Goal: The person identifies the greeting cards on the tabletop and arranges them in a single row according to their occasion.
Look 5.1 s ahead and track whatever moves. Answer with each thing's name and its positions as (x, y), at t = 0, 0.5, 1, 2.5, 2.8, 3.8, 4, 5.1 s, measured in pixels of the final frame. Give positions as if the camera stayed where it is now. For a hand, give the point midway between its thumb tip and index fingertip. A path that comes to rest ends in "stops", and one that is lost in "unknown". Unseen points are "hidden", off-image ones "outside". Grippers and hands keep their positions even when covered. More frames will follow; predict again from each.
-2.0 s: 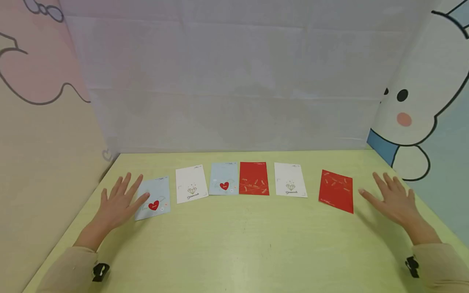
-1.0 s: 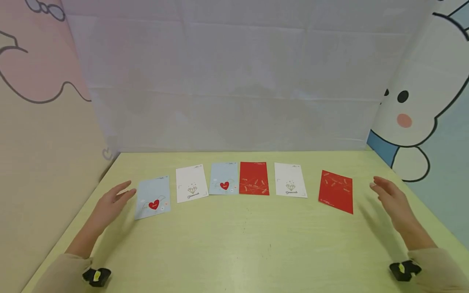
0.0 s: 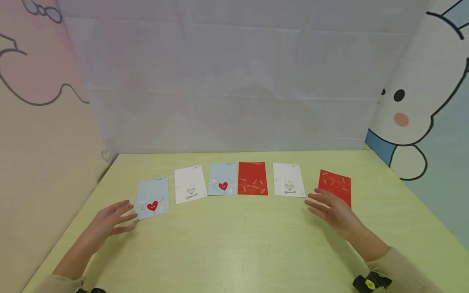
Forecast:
right hand: (316, 190) (282, 200) (255, 196) (201, 192) (188, 192) (173, 201) stops

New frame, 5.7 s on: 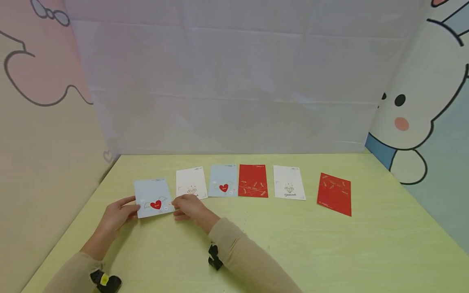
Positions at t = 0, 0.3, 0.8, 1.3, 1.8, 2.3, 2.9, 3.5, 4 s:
light blue card with red heart: (154, 198) (155, 199) (158, 204) (157, 213) (147, 223) (141, 231) (137, 237) stops
left hand: (137, 202) (138, 202) (140, 206) (139, 213) (128, 223) (125, 232) (118, 236) stops
right hand: (171, 203) (173, 203) (175, 208) (175, 211) (165, 222) (159, 229) (154, 234) stops

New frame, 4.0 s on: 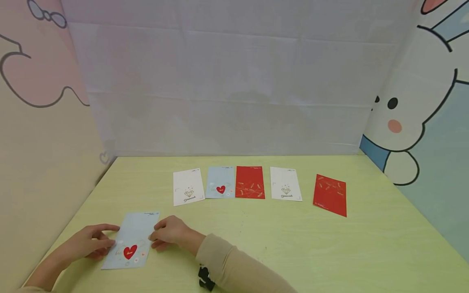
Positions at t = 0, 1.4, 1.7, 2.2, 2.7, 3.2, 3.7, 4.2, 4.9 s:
left hand: (116, 237) (153, 209) (169, 209) (182, 208) (192, 195) (202, 187) (204, 186) stops
right hand: (149, 235) (196, 197) (208, 192) (223, 187) (235, 180) stops

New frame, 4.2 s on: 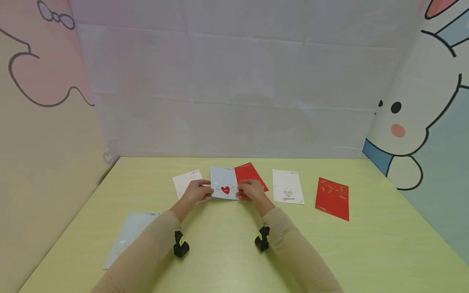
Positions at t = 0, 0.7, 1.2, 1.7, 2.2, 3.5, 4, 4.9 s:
light blue card with red heart: (224, 183) (224, 182) (222, 184) (219, 188) (213, 195) (191, 218) (179, 229) (173, 238)
left hand: (211, 186) (210, 186) (206, 187) (202, 190) (196, 197) (174, 218) (162, 230) (158, 236)
right hand: (237, 184) (237, 184) (236, 184) (233, 186) (228, 192) (208, 212) (196, 220) (190, 230)

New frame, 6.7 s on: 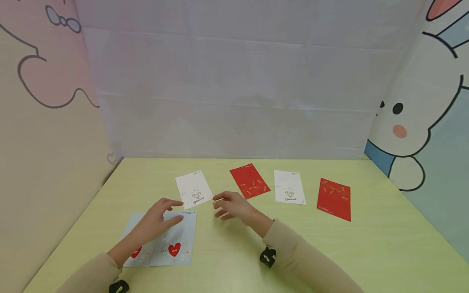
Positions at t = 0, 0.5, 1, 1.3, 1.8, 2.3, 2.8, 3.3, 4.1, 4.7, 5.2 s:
red card with gold pattern: (250, 181) (250, 181) (250, 181) (250, 181) (250, 181) (250, 181) (248, 184) (248, 183) (249, 183) (248, 187) (244, 193)
left hand: (182, 212) (203, 196) (215, 194) (224, 192) (235, 187) (240, 186) (237, 187) (236, 188) (236, 187) (233, 191) (227, 196)
right hand: (212, 203) (237, 193) (254, 187) (262, 183) (267, 179) (266, 180) (266, 182) (264, 183) (262, 185) (260, 188) (257, 194)

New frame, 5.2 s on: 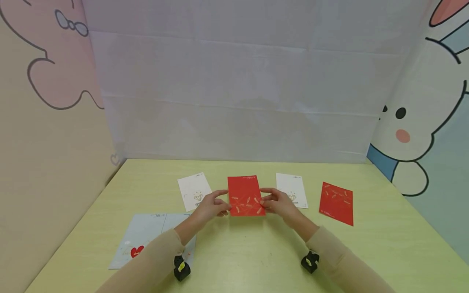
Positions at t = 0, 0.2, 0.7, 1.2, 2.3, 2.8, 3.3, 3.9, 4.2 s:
red card with gold pattern: (245, 195) (244, 199) (239, 206) (237, 218) (229, 237) (227, 238) stops
left hand: (229, 198) (226, 200) (222, 203) (220, 216) (213, 235) (212, 235) (211, 235) (210, 234) (212, 231)
right hand: (259, 196) (258, 199) (255, 206) (252, 216) (243, 229) (242, 230) (241, 230) (240, 230) (242, 226)

